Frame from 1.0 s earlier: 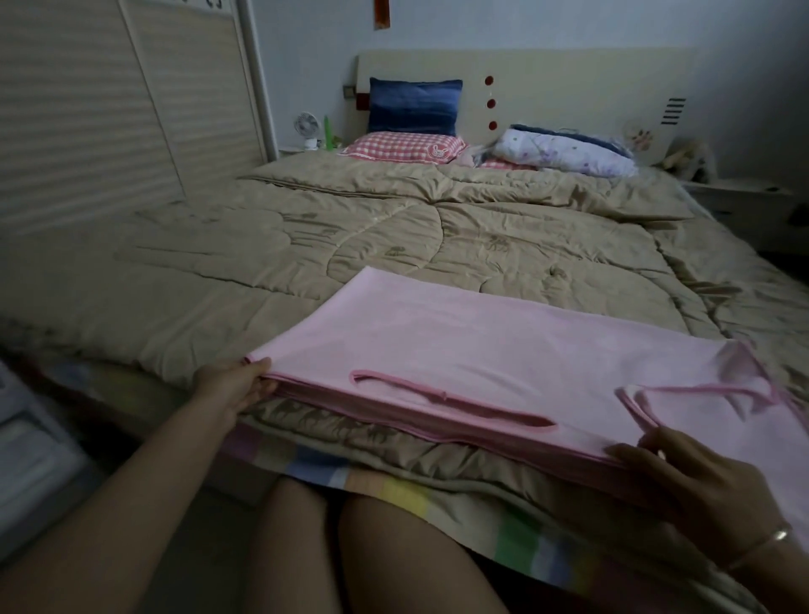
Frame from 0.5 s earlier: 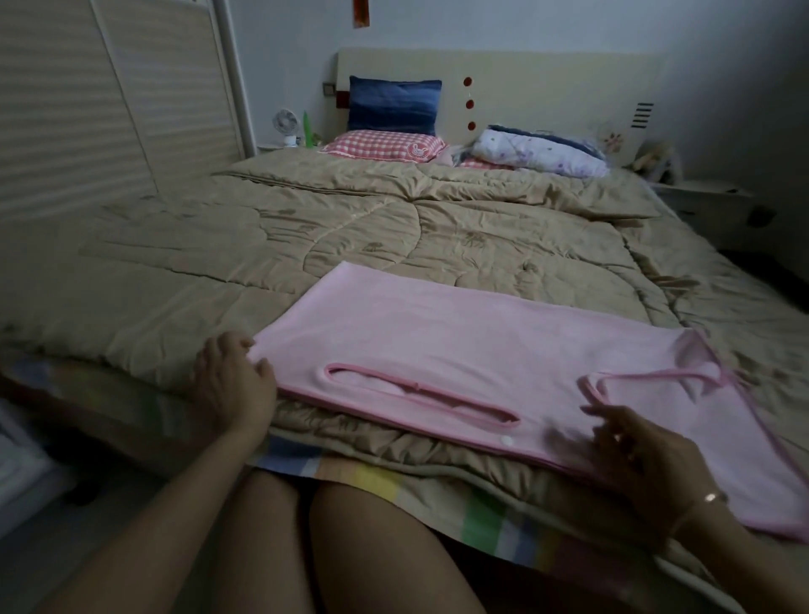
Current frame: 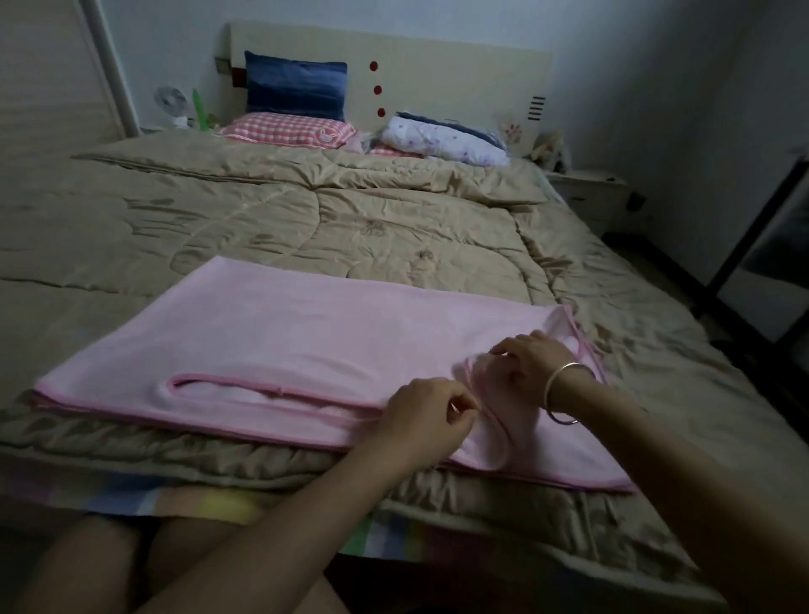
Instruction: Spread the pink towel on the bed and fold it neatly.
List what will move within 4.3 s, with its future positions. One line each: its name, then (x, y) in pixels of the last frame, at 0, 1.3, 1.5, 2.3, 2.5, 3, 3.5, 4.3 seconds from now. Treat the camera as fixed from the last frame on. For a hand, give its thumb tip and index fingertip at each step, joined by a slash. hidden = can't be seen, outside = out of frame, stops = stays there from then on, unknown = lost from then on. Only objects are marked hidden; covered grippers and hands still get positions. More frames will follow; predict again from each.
pink towel: (348, 367) (383, 367) (384, 371) (385, 365) (349, 355) (297, 359) (283, 355) (299, 365)
left hand: (474, 408)/(476, 406) (608, 450)/(611, 449) (637, 472)/(613, 448) (605, 433)/(590, 427) (490, 376)/(484, 382) (299, 396)/(301, 396) (298, 387)/(292, 388) (339, 319)/(360, 299)
right hand: (510, 361)/(493, 346) (565, 304)/(563, 299) (561, 309)/(561, 313) (560, 314)/(569, 326) (520, 270)/(529, 273) (354, 289)/(353, 293) (371, 315)/(364, 299) (356, 336)/(353, 318)

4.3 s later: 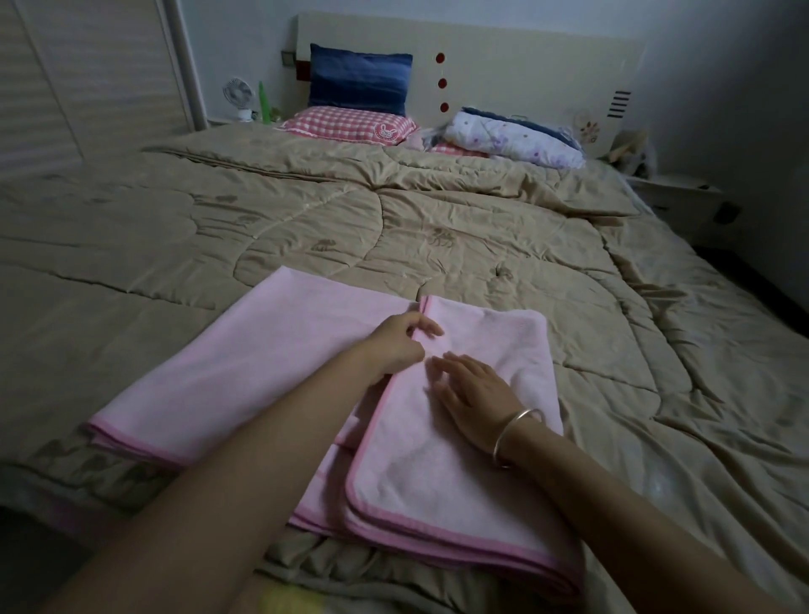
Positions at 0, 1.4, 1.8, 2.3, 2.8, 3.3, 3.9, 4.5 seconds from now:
pink towel: (367, 405) (422, 417) (478, 425) (468, 435) (476, 421) (475, 423) (467, 418) (462, 420)
left hand: (414, 354)/(437, 331) (446, 279)/(451, 301) (593, 429)/(572, 422) (455, 435)/(449, 407) (509, 564)/(519, 466) (568, 574)/(554, 463) (523, 497)/(562, 447) (541, 575)/(568, 506)
right hand: (437, 380)/(431, 354) (495, 326)/(462, 331) (515, 348)/(509, 361) (470, 362)/(463, 345) (527, 346)/(532, 366) (517, 349)/(515, 337) (525, 332)/(525, 341) (528, 351)/(532, 344)

